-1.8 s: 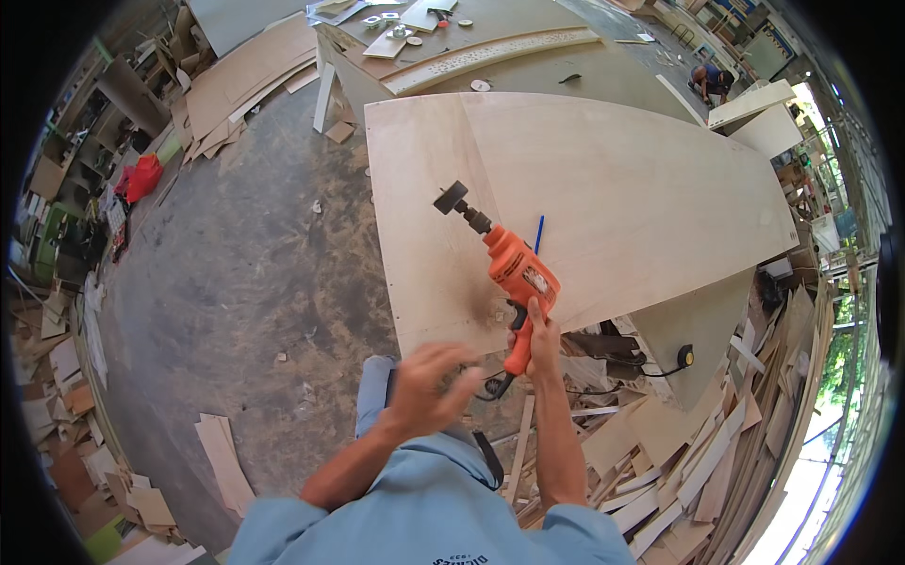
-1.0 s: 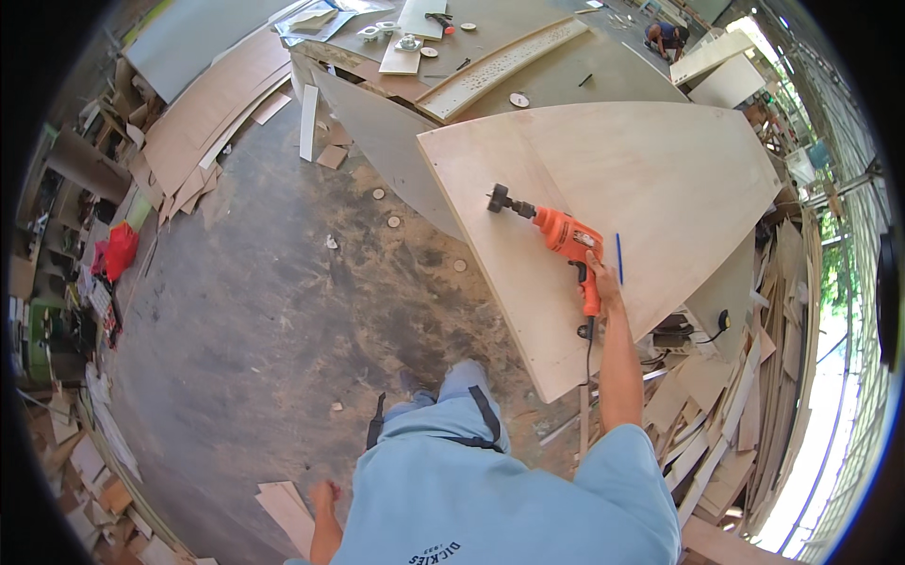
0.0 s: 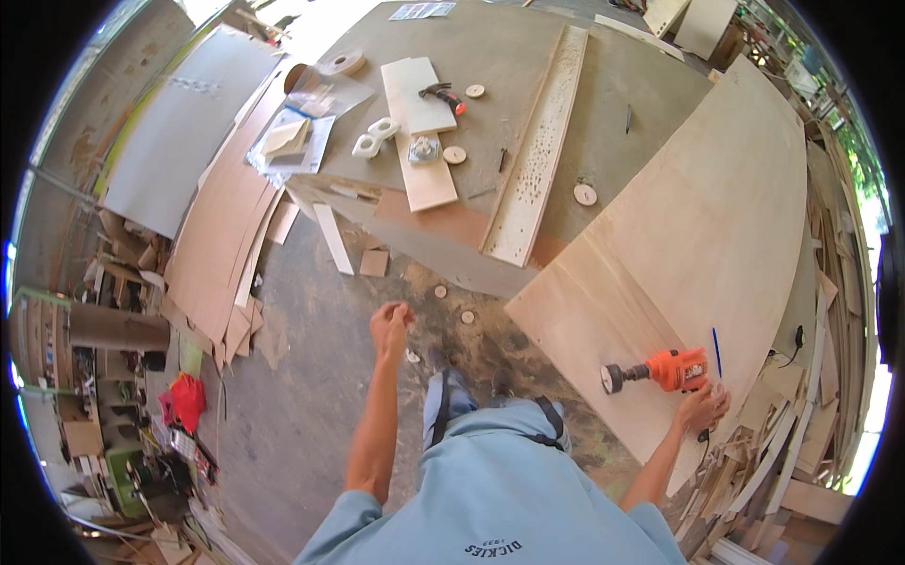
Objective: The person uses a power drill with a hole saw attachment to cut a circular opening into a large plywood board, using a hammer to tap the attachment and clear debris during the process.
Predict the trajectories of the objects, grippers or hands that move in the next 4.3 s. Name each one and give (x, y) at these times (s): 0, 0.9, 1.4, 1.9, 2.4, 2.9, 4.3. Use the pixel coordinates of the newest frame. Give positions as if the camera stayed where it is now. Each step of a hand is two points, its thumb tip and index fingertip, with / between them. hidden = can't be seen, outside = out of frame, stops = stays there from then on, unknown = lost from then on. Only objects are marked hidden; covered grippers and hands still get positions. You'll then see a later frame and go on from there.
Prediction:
claw hammer with black and orange handle: (444, 96) (456, 107) (448, 80) (507, 220) (536, 360) (523, 453) (708, 435)
long metal nail: (481, 194) (481, 194) (481, 194) (481, 194) (481, 194) hidden (643, 334)
left hand: (402, 305)/(407, 306) (463, 108)/(438, 105) (448, 75)/(446, 79) (485, 247)/(505, 227) (479, 207)/(481, 197) (478, 188)/(478, 183) (615, 331)/(618, 330)
right hand: (711, 381)/(723, 387) (452, 257)/(457, 255) (469, 213)/(467, 212) (522, 251)/(518, 241) (541, 379)/(549, 373) (520, 454)/(527, 448) (677, 445)/(682, 432)

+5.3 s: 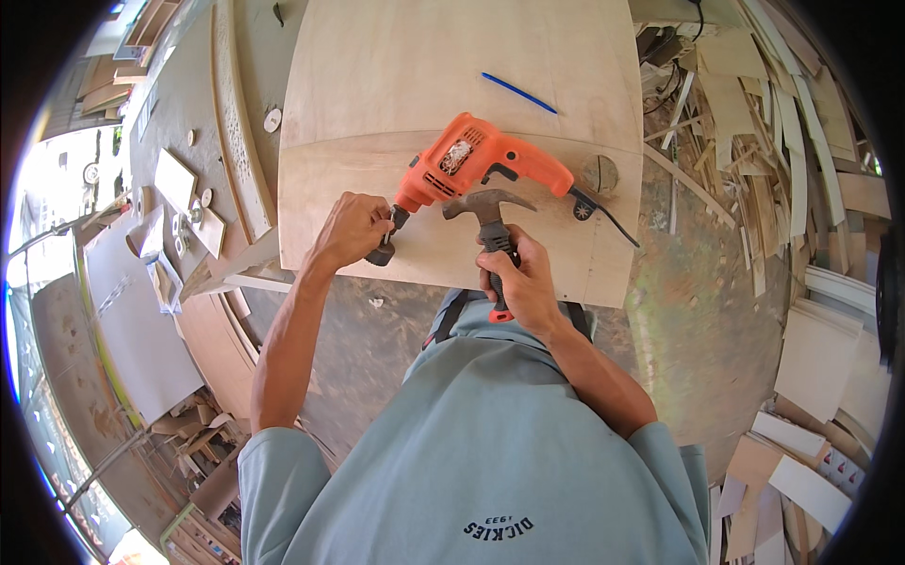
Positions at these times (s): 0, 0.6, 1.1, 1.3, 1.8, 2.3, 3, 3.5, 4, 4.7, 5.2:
claw hammer with black and orange handle: (495, 244) (456, 238) (428, 240) (441, 235) (430, 237) (425, 253) (424, 255) (416, 261) (425, 239) (418, 260) (401, 240)
long metal nail: (390, 216) hidden hidden hidden hidden hidden hidden hidden hidden (345, 273) (342, 278)
left hand: (387, 226)/(384, 224) (390, 237)/(390, 234) (387, 230)/(384, 230) (385, 232)/(383, 231) (383, 244)/(379, 242) (382, 252)/(377, 249) (378, 264)/(373, 259) (377, 268)/(369, 264) (374, 262)/(365, 260) (372, 269)/(367, 269) (372, 272)/(368, 269)
right hand: (481, 255)/(480, 247) (446, 244)/(448, 251) (422, 251)/(426, 253) (423, 250)/(427, 255) (419, 250)/(424, 257) (415, 264)/(424, 271) (410, 270)/(419, 276) (408, 270)/(419, 274) (417, 249)/(424, 255) (409, 272)/(418, 276) (390, 257)/(402, 250)

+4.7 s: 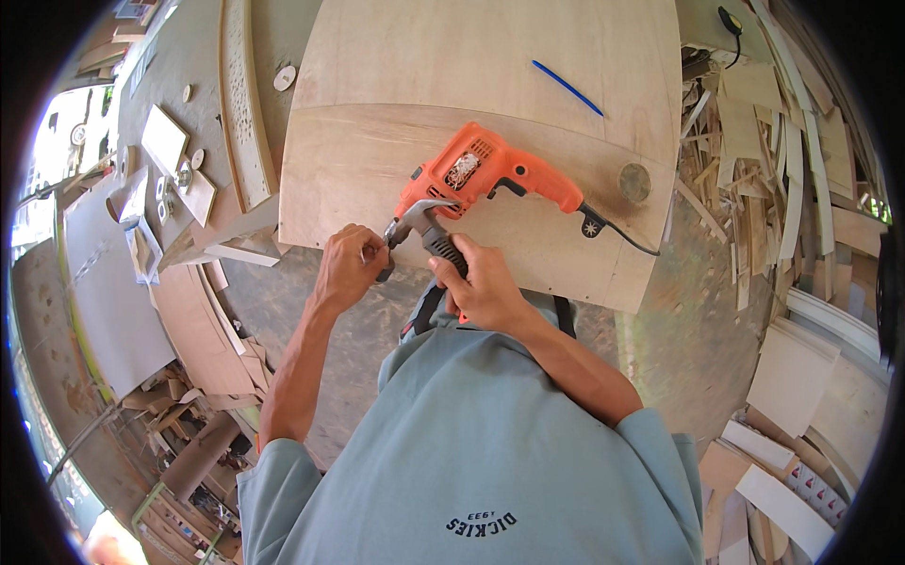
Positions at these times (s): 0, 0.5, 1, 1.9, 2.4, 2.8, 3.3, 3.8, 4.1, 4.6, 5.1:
orange power drill with hole saw: (457, 172) (457, 172) (457, 172) (454, 183) (463, 179) (470, 178) (473, 177) stops
claw hammer with black and orange handle: (443, 247) (425, 223) (430, 217) (523, 132) (522, 137) (518, 139) (519, 140) (520, 139) (525, 137) (529, 135) (492, 65)
long metal nail: (365, 256) (361, 260) hidden hidden hidden hidden hidden hidden hidden hidden (339, 302)
round plywood plug: hidden hidden hidden (376, 277) (383, 275) (388, 284) (390, 283) (393, 282) (389, 280) (362, 296) hidden
left hand: (383, 251)/(377, 250) (382, 254)/(377, 251) (386, 254)/(379, 251) (376, 293)/(358, 268) (391, 288)/(369, 267) (410, 299)/(381, 274) (404, 296)/(383, 273) (402, 290)/(388, 271) (398, 291)/(386, 268) (356, 300)/(349, 291) (327, 296)/(330, 286)
right hand: (433, 259)/(440, 264) (412, 241)/(423, 234) (420, 229)/(434, 234) (521, 146)/(524, 141) (526, 147)/(528, 146) (519, 147)/(520, 146) (523, 145)/(522, 145) (523, 144)/(527, 145) (528, 141)/(530, 144) (536, 139)/(534, 143) (500, 60)/(497, 70)

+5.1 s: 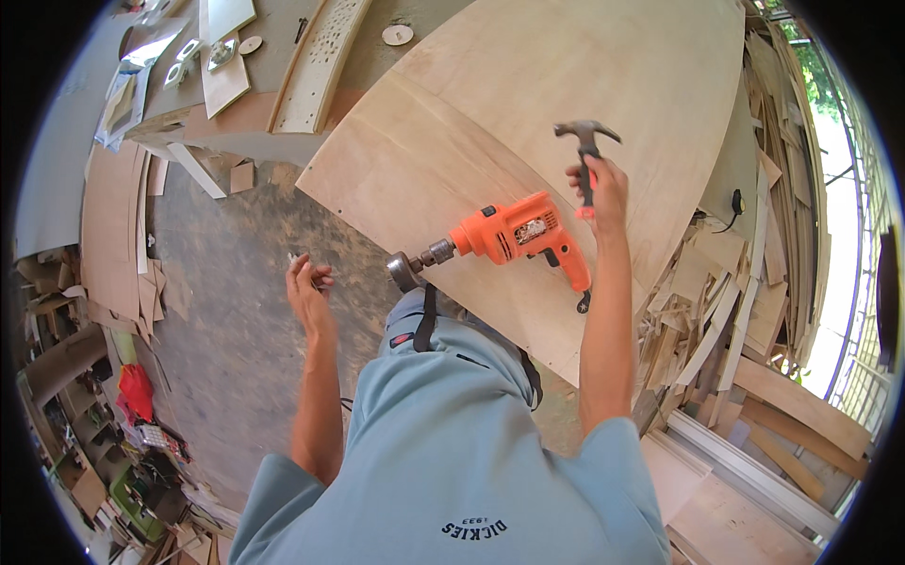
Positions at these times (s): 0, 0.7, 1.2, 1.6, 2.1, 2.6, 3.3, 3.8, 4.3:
orange power drill with hole saw: (512, 232) (516, 227) (517, 229) (514, 228) (510, 229) (495, 224) (546, 302) (626, 464) (686, 429)
claw hammer with black and orange handle: (587, 160) (555, 131) stops
long metal nail: (314, 277) (327, 284) (322, 285) (318, 286) (314, 287) (311, 147) (440, 88) (452, 89) (452, 89)
left hand: (305, 265)/(308, 256) (318, 262)/(319, 252) (322, 297)/(321, 290) (327, 301)/(324, 293) (319, 308)/(315, 296) (311, 155)/(308, 127) (420, 65)/(432, 44) (382, 299)/(366, 292) (454, 413)/(453, 414)
right hand: (589, 157)/(578, 160) (429, 271)/(418, 248) (421, 270)/(419, 251) (419, 266)/(421, 249) (416, 265)/(417, 253) (544, 231)/(569, 216) (586, 347)/(570, 348) (626, 489)/(610, 479) (681, 446)/(659, 442)

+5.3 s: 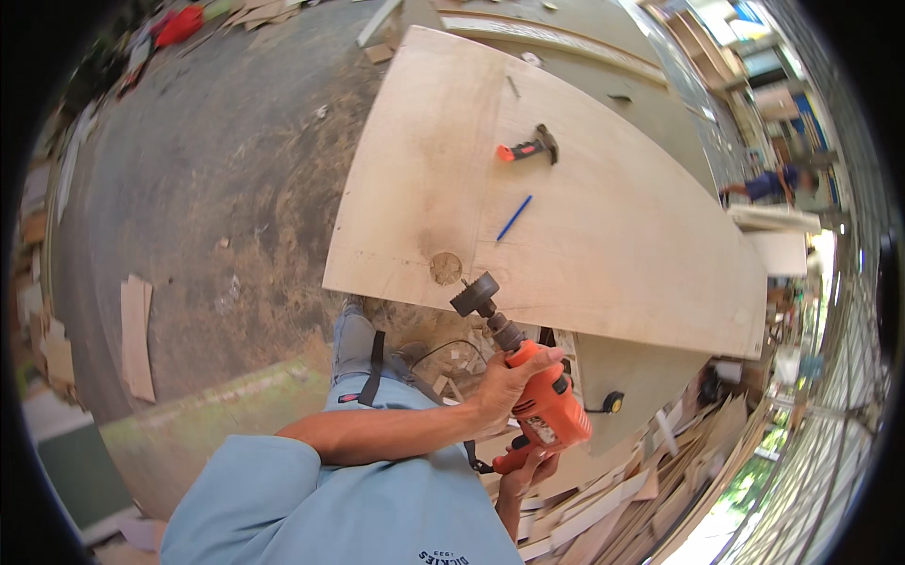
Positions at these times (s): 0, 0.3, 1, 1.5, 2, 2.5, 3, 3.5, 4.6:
orange power drill with hole saw: (544, 395) (546, 371) (522, 407) (531, 407) (521, 377) (515, 372) (510, 372) (506, 366) (393, 311)
left hand: (553, 353)/(553, 356) (514, 315)/(542, 325) (506, 349)/(525, 365) (512, 349)/(523, 368) (490, 322)/(508, 334) (492, 319)/(504, 333) (489, 318)/(502, 332) (484, 316)/(501, 331) (376, 266)/(422, 318)
right hand: (544, 448)/(547, 432) (556, 433)/(576, 397) (517, 438)/(556, 422) (524, 439)/(562, 429) (528, 420)/(570, 407) (519, 396)/(564, 385) (511, 389)/(559, 381) (502, 387)/(553, 380) (386, 342)/(436, 306)

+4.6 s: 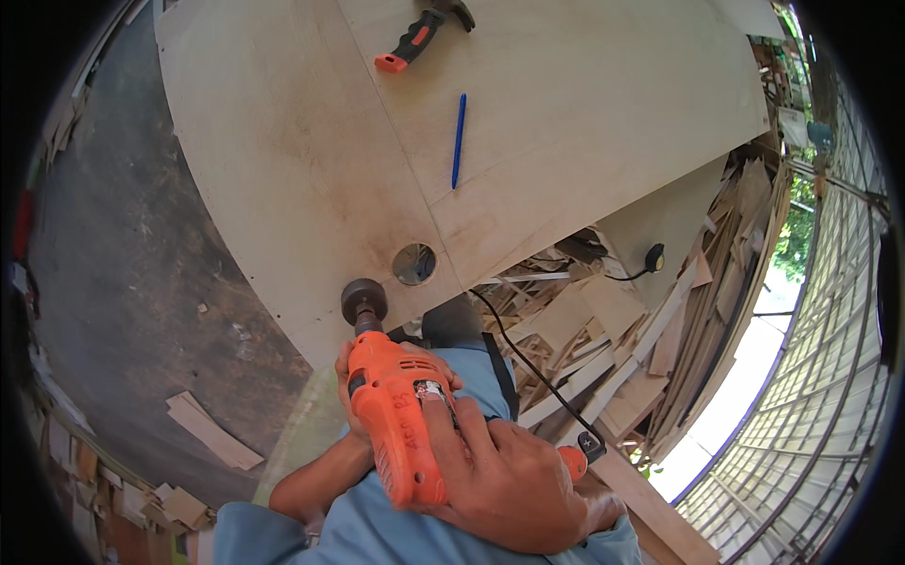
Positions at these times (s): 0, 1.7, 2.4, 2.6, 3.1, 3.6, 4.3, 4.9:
orange power drill with hole saw: (400, 410) (415, 422) (498, 367) (531, 366) (549, 386) (514, 407) (423, 398) (416, 415)
left hand: (343, 341)/(429, 368) (437, 515)/(424, 423) (570, 446)/(548, 384) (594, 447)/(581, 391) (589, 460)/(582, 412) (550, 486)/(549, 431) (468, 498)/(458, 405) (453, 493)/(422, 395)
right hand: (421, 468)/(441, 402) (470, 502)/(462, 415) (504, 431)/(545, 362) unknown

